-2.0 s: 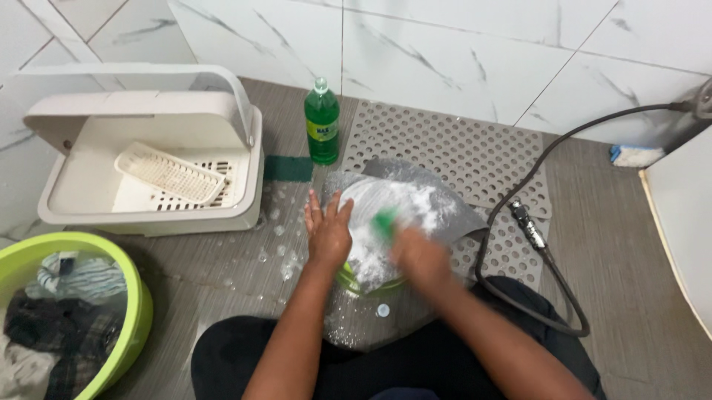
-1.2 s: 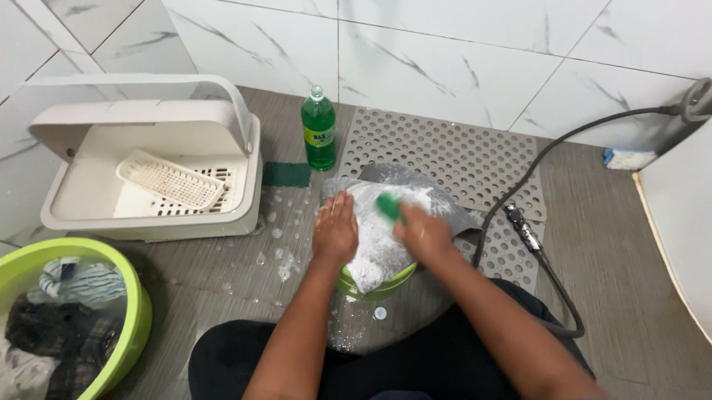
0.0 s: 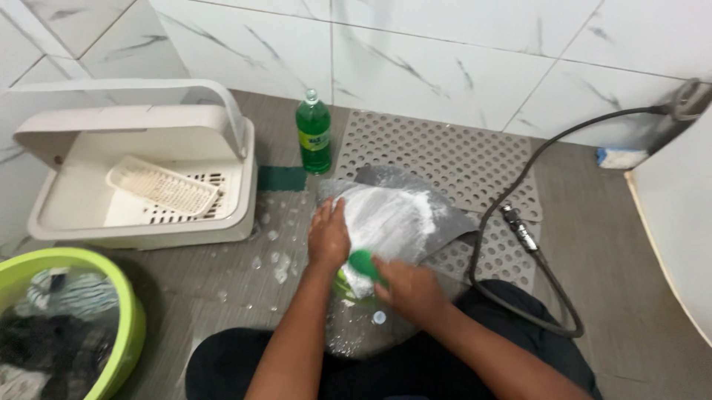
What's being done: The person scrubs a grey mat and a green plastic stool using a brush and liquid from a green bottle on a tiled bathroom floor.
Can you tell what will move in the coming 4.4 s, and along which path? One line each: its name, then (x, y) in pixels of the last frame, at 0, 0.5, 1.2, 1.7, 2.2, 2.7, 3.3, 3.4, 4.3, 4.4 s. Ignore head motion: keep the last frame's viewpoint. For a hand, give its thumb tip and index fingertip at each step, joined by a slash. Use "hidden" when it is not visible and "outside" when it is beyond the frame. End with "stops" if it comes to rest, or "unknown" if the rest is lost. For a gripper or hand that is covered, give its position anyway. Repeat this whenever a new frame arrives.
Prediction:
green scrub brush: (364, 264) (385, 236) (375, 207) (323, 208) (369, 177) (359, 240) (416, 206) (372, 250) (371, 194) (344, 233)
grey mat: (394, 219) (393, 221) (390, 219) (389, 215) (380, 221) (386, 220) stops
left hand: (338, 217)/(338, 196) (339, 218)/(337, 197) (326, 217)/(305, 203) (323, 220)/(317, 220) (320, 223)/(319, 226) (314, 220)/(314, 222) (312, 216)/(308, 219) (313, 218)/(307, 219) (318, 221)/(317, 225) (324, 219)/(321, 223)
right hand: (384, 275)/(383, 251) (389, 253)/(388, 235) (378, 227)/(383, 206) (341, 204)/(348, 206) (367, 189)/(374, 197) (369, 245)/(367, 245) (412, 224)/(419, 203) (391, 250)/(392, 225) (369, 217)/(374, 195) (359, 242)/(355, 218)

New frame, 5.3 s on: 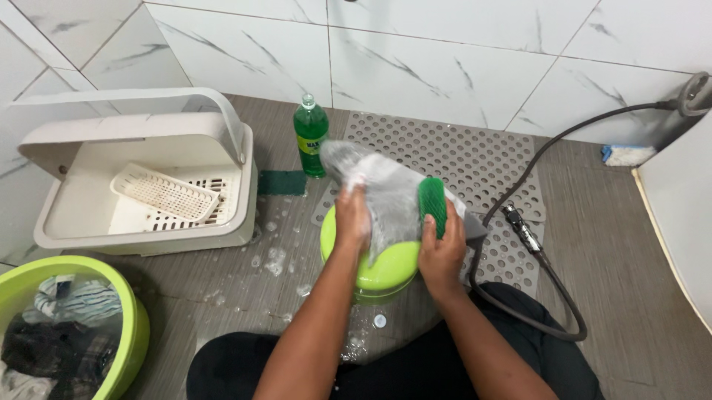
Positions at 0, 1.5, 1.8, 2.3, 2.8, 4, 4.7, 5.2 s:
green scrub brush: (433, 204) (363, 271) (364, 285) (400, 244) (370, 243) (359, 237) (356, 213) (348, 211)
grey mat: (395, 198) (391, 221) (393, 221) (387, 222) (391, 223) (394, 222) (392, 224) (393, 228)
left hand: (360, 186)/(368, 188) (342, 227)/(336, 228) (344, 224)/(338, 220) (339, 226)/(334, 226) (341, 223)/(334, 223) (339, 224)/(321, 224) (361, 229)/(361, 199) (349, 232)/(357, 201)
right hand: (427, 217)/(443, 198) (369, 274)/(361, 259) (373, 269)/(359, 271) (392, 233)/(390, 236) (379, 233)/(365, 235) (368, 252)/(372, 225) (379, 228)/(380, 204) (380, 229)/(381, 206)

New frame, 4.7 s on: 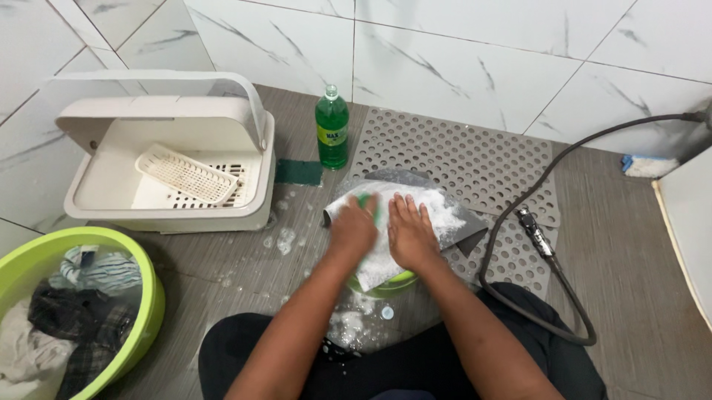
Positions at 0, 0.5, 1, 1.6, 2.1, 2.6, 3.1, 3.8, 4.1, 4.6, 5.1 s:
green scrub brush: (367, 207) (359, 205) (382, 238) (332, 205) (376, 185) (382, 212) (407, 189) (395, 180) (372, 209) (419, 180) (363, 235)
grey mat: (403, 220) (403, 223) (400, 220) (402, 221) (450, 180) (436, 226) (429, 218) stops
left hand: (371, 224)/(372, 193) (359, 225)/(369, 195) (375, 252)/(389, 222) (348, 208)/(323, 177) (386, 200)/(364, 157) (393, 224)/(367, 195) (384, 240)/(355, 197) (386, 259)/(347, 200) (385, 259)/(345, 198) (385, 263)/(347, 200) (379, 264)/(347, 197)
right hand: (389, 223)/(391, 199) (391, 224)/(392, 202) (397, 225)/(387, 204) (448, 215)/(459, 208) (510, 157)/(536, 129) (415, 239)/(417, 218) (404, 206)/(413, 182) (398, 190)/(397, 193) (380, 213)/(378, 203) (414, 184)/(426, 171) (375, 216)/(378, 207)

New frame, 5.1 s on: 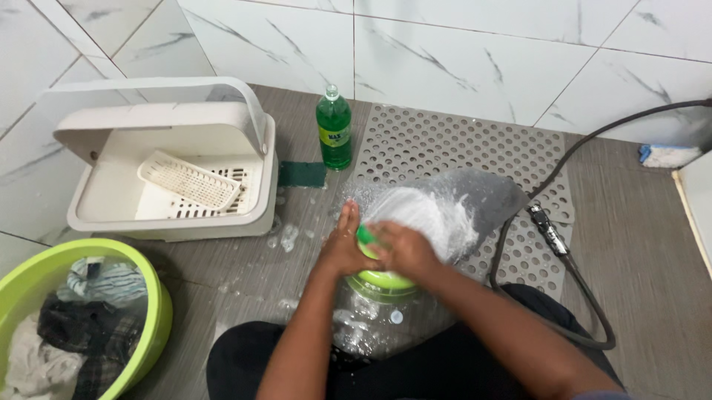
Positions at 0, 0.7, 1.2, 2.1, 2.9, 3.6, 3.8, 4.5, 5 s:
green scrub brush: (368, 238) (377, 215) (398, 174) (381, 176) (376, 197) (374, 230) (421, 180) (386, 173) (347, 197)
left hand: (386, 267)/(352, 199) (394, 263)/(353, 202) (396, 246)/(326, 216) (398, 250)/(332, 224) (394, 238)/(338, 221) (396, 251)/(332, 220) stops
right hand: (381, 218)/(383, 209) (388, 224)/(384, 213) (394, 191)/(396, 182) (380, 192)/(382, 184) (388, 201)/(391, 192) (375, 241)/(369, 218) (421, 188)/(429, 170) (384, 194)/(385, 175) (362, 199)/(354, 190)

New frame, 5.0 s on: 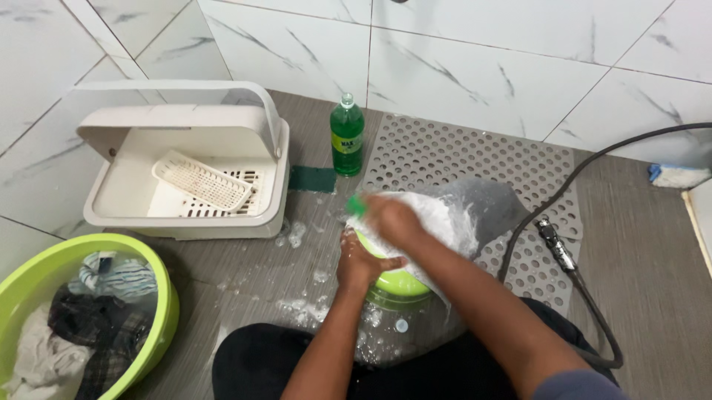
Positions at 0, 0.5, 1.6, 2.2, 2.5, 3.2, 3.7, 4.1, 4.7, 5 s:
green scrub brush: (357, 207) (393, 183) (450, 254) (535, 182) (580, 155) (403, 239) (387, 192) (396, 176) (398, 203) (390, 224)
grey mat: (439, 222) (442, 225) (438, 221) (467, 168) (476, 170) (456, 231) (447, 225) stops
left hand: (407, 262)/(345, 228) (406, 265)/(343, 229) (369, 205)/(352, 204) (447, 120)/(399, 69) (410, 141)/(382, 79) (398, 251)/(366, 218) (399, 253)/(358, 217) (396, 253)/(348, 218) (397, 253)/(349, 214) (399, 256)/(357, 213)
right hand: (372, 209)/(365, 200) (390, 192)/(391, 191) (434, 265)/(466, 236) (522, 199)/(559, 169) (569, 181)/(603, 138) (407, 252)/(407, 219) (395, 204)/(392, 185) (391, 184)/(396, 181) (404, 215)/(400, 198) (399, 233)/(388, 212)

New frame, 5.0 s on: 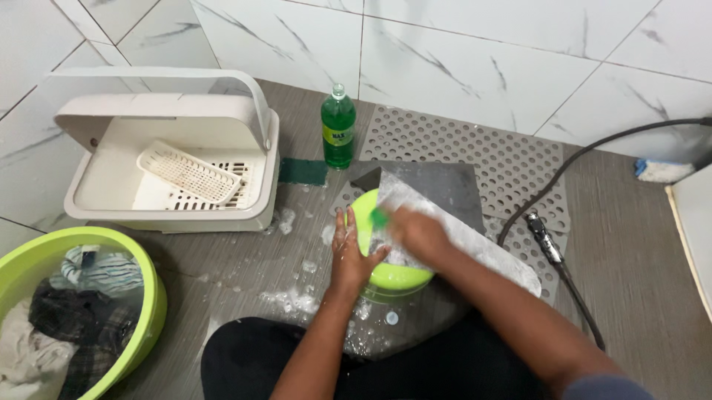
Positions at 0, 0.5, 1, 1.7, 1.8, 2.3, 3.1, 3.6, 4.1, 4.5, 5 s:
green scrub brush: (380, 219) (381, 233) (396, 219) (418, 189) (386, 204) (395, 172) (376, 218) (398, 187) (391, 189) (410, 187) (389, 240)
left hand: (390, 250)/(348, 207) (377, 280)/(379, 206) (374, 287)/(380, 210) (386, 242)/(366, 215) (386, 239)/(361, 216) (390, 238)/(350, 216) (388, 239)/(349, 212) (387, 243)/(350, 215) (386, 243)/(350, 216) (378, 243)/(359, 213) (374, 248)/(378, 216)
right hand: (390, 228)/(379, 207) (394, 240)/(381, 224) (399, 227)/(412, 225) (419, 201)/(428, 184) (395, 215)/(394, 207) (394, 183)/(400, 176) (383, 230)/(378, 208) (403, 196)/(403, 186) (396, 198)/(402, 195) (410, 199)/(420, 184) (396, 253)/(393, 229)

